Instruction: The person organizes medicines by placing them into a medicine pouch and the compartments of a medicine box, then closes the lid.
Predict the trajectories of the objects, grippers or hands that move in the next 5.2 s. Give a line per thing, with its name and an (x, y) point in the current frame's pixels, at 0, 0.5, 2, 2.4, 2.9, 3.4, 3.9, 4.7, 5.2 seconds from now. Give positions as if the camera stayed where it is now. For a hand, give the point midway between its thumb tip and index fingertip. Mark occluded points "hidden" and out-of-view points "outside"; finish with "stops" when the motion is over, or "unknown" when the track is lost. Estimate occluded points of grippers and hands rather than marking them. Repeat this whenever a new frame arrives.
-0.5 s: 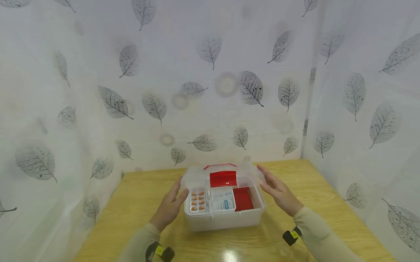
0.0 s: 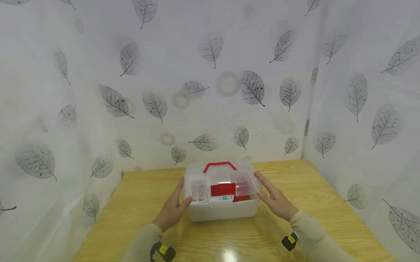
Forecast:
left hand: (187, 187) (190, 190) (194, 193) (193, 194) (213, 195) (218, 200) (218, 207) (218, 206) (216, 199)
right hand: (257, 183) (256, 188) (243, 183) (238, 180) stops

